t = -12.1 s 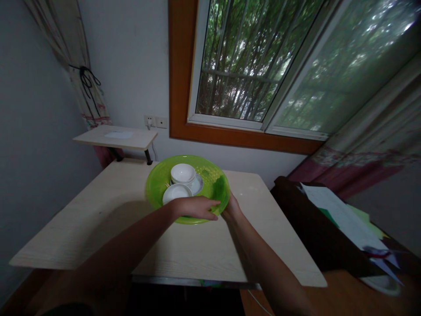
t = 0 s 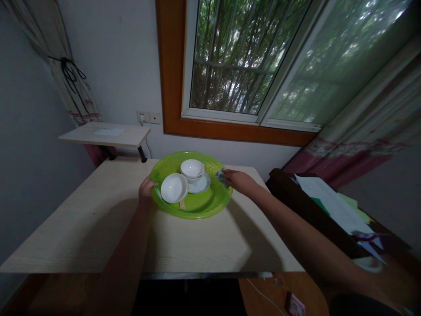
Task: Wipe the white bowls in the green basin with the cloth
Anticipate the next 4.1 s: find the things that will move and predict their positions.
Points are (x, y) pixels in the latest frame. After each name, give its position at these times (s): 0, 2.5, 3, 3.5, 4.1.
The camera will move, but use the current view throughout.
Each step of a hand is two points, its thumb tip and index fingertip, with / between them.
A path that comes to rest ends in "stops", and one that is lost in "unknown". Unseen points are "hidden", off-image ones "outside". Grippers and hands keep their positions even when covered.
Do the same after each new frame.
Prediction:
small grey-blue cloth: (223, 177) (221, 178) (193, 184) (192, 191) (213, 187)
single white bowl: (174, 188) (174, 188) (181, 193) (184, 194) (205, 191)
right hand: (225, 181)/(222, 178) (227, 181)/(221, 175) (197, 189)/(192, 185) (195, 193)/(191, 193) (216, 188)/(212, 189)

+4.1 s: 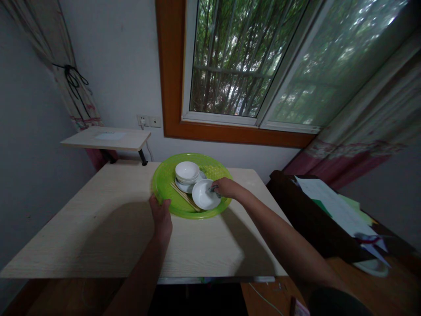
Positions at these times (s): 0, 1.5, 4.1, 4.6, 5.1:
small grey-blue cloth: (214, 190) hidden (173, 200) (196, 208) (165, 185)
left hand: (169, 199)/(160, 193) (166, 170)/(168, 168) unknown

